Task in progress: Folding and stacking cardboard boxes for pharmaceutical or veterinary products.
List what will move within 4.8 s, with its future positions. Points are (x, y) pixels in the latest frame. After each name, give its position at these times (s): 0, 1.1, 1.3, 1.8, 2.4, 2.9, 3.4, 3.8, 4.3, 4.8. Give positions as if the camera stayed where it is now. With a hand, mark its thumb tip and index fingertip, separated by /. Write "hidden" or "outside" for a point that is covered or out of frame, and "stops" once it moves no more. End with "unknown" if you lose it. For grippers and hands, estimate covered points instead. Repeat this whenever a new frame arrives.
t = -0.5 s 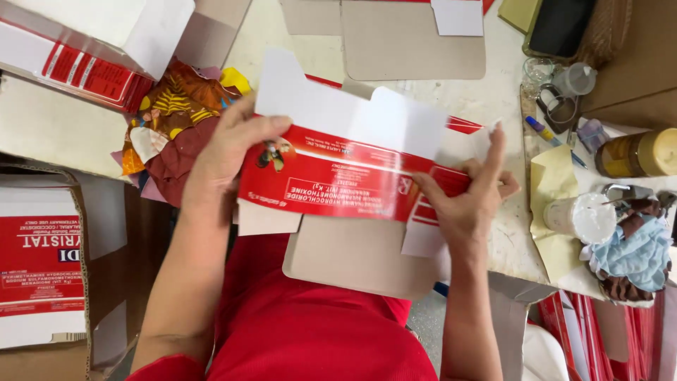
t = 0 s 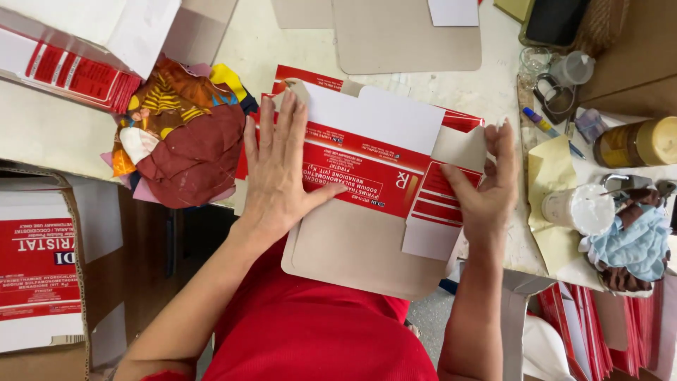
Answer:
red and white printed carton: (365, 182) (368, 182) (367, 186) (356, 189) (355, 216) (358, 232) (380, 230) (376, 234) (358, 179) (353, 180)
left hand: (344, 192)/(298, 108) (348, 188)/(300, 142) (348, 188)/(299, 153) (353, 188)/(352, 130) (381, 164)/(382, 144) (394, 267)/(371, 250) (436, 250)/(419, 239) (412, 234)/(390, 226) (361, 139)/(364, 117) (374, 156)/(375, 109)
right hand: (439, 166)/(518, 125) (434, 138)/(422, 111) (354, 136)/(308, 100) (441, 166)/(493, 132) (422, 218)/(465, 152) (410, 194)/(447, 91) (418, 185)/(411, 91) (493, 188)/(493, 116) (432, 117)/(455, 77) (456, 55)/outside

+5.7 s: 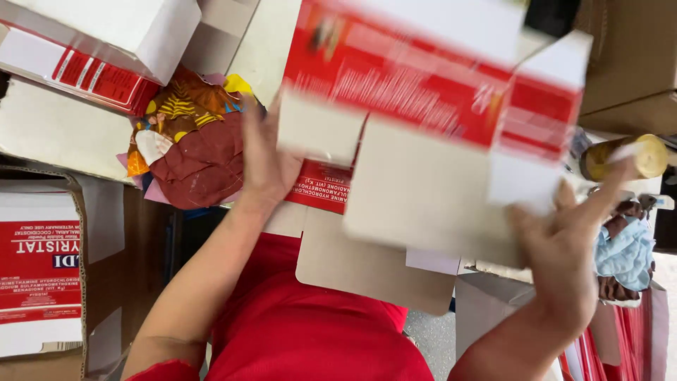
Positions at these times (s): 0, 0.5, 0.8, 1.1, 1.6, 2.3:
red and white printed carton: (423, 111) (359, 173) (406, 204) (401, 214) (369, 194) (377, 201)
left hand: (271, 105)/(311, 76) (246, 106)/(287, 102) (313, 151)/(331, 126) (322, 165)/(331, 153) (304, 144)/(301, 85) (348, 205)/(327, 130)
right hand: (539, 197)/(643, 152) (445, 138)/(501, 96) (538, 172)/(589, 125) (507, 205)/(543, 173) (428, 185)/(501, 146) (549, 214)/(561, 196)

